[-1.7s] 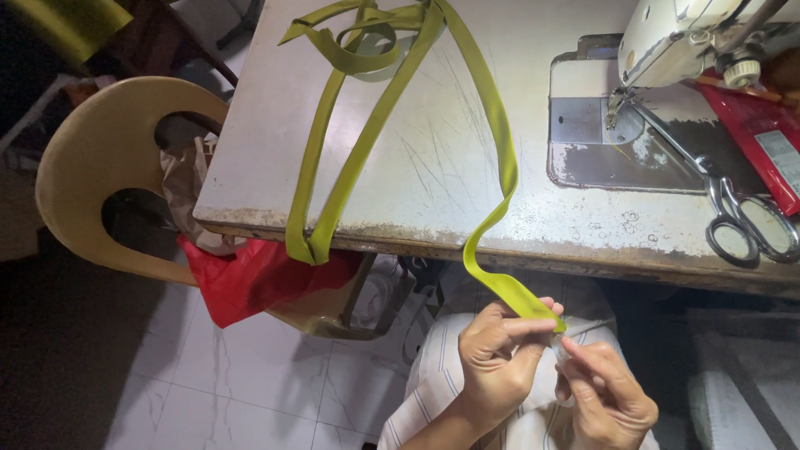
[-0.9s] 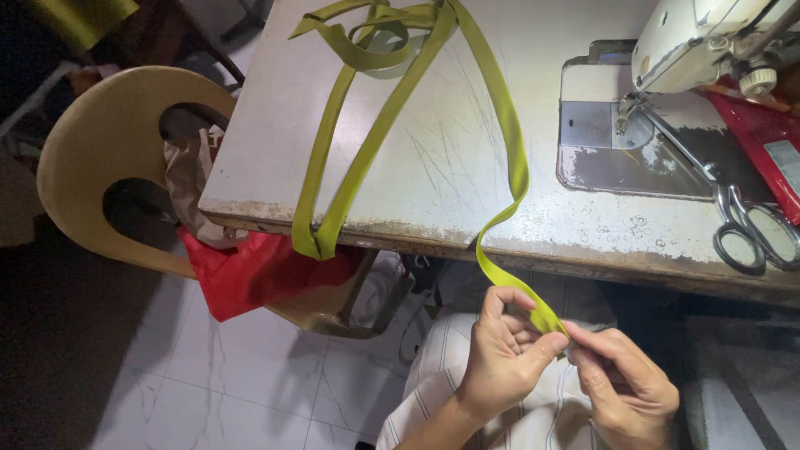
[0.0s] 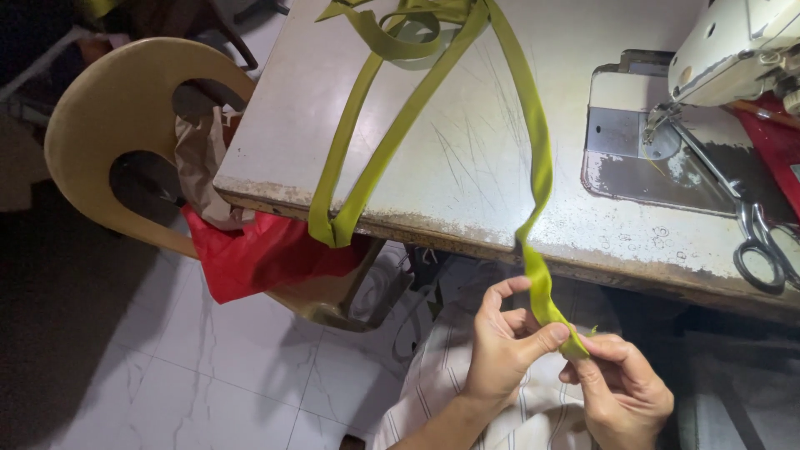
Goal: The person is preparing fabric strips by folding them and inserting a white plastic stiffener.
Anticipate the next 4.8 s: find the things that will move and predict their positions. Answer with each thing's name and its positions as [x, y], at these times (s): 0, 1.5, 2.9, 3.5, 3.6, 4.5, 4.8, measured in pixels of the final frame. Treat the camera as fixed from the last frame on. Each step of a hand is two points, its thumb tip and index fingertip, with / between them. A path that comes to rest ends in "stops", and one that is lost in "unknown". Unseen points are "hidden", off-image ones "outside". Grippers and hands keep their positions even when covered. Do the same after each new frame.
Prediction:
green fabric strip: [540, 148] [534, 145] [468, 159] [461, 173] [461, 178] [478, 175] [481, 181]
left hand: [563, 327]/[528, 289] [547, 306]/[546, 323] [564, 316]/[557, 327] [541, 314]/[535, 330] [544, 316]/[539, 331] [550, 310]/[551, 323] [551, 319]/[549, 331]
right hand: [570, 351]/[581, 347] [577, 370]/[575, 337] [566, 364]/[562, 368] [551, 367]/[541, 386] [559, 369]/[544, 372] [547, 353]/[533, 365] [546, 349]/[535, 368]

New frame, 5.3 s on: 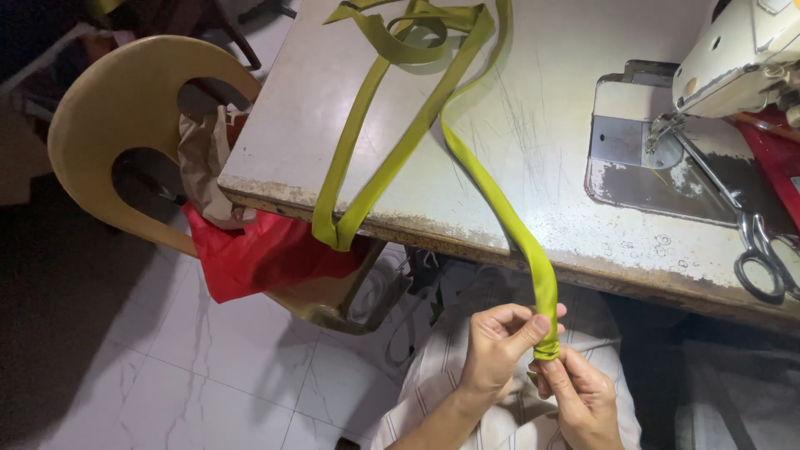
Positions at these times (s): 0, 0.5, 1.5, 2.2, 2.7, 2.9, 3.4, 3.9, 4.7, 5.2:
green fabric strip: [489, 189] [497, 195] [498, 201] [510, 208] [519, 216] [488, 217] [542, 232] [530, 234] [535, 237] [534, 242]
left hand: [550, 317]/[548, 325] [550, 329]/[543, 341] [547, 319]/[553, 345] [539, 309]/[540, 327] [532, 313]/[527, 331] [515, 292]/[527, 299] [553, 328]/[548, 342] [544, 319]/[537, 341] [548, 339]/[547, 352] [545, 334]/[536, 356]
right hand: [547, 358]/[532, 372] [543, 361]/[537, 384] [548, 362]/[537, 370] [538, 363]/[531, 375] [533, 363]/[526, 377] [537, 373]/[523, 382] [550, 351]/[538, 369] [541, 357]/[529, 373] stops

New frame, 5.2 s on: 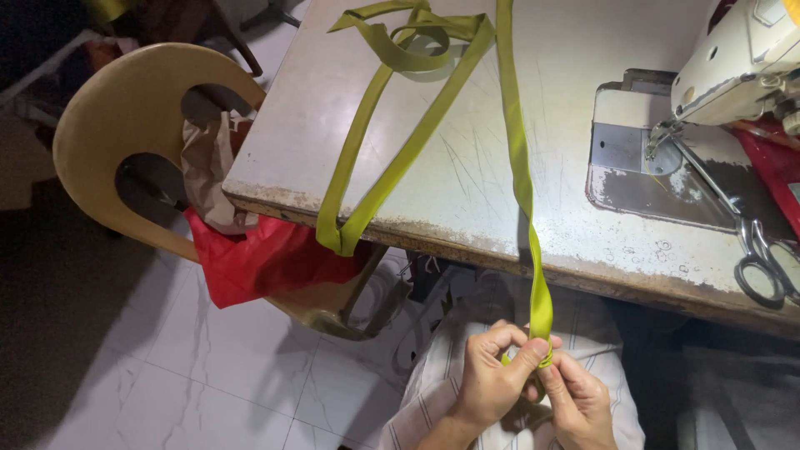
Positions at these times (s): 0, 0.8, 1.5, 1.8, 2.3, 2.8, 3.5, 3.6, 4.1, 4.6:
green fabric strip: [535, 247] [533, 247] [530, 251] [524, 256] [520, 262] [519, 267] [534, 270] stops
left hand: [546, 339]/[537, 362] [550, 336]/[547, 345] [546, 340]/[527, 358] [538, 335]/[526, 345] [541, 328]/[542, 328] [540, 339]/[540, 344] [556, 354]/[558, 352] [553, 353]/[550, 358] [547, 338]/[547, 348] [543, 343]/[535, 356]
right hand: [542, 364]/[532, 386] [540, 364]/[523, 364] [533, 365]/[516, 368] [527, 368]/[512, 376] [538, 369]/[525, 376] [534, 371]/[522, 386] [544, 365]/[528, 355] [541, 366]/[527, 353] [542, 367]/[526, 367] [541, 368]/[525, 364]

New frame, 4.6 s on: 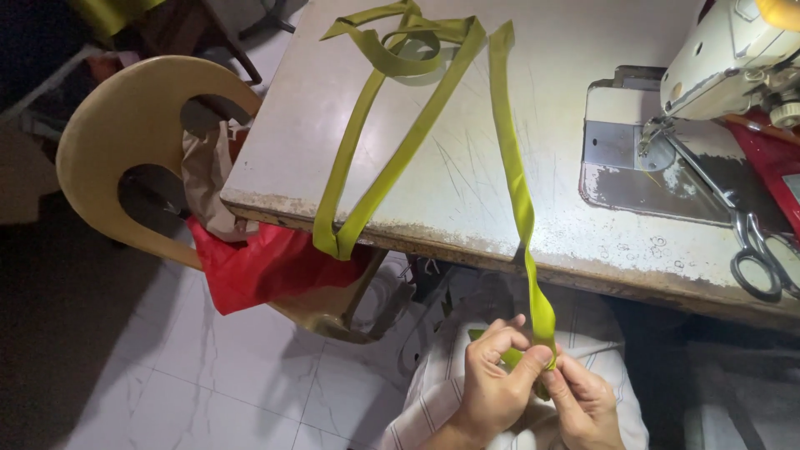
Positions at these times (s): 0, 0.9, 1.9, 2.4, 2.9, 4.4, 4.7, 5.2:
right hand: [544, 372]/[528, 368] [548, 370]/[528, 362] [559, 397]/[546, 413] [556, 399]/[540, 407] [562, 376]/[545, 389] [542, 384]/[528, 392] [543, 379]/[530, 394] [547, 385]/[536, 398]

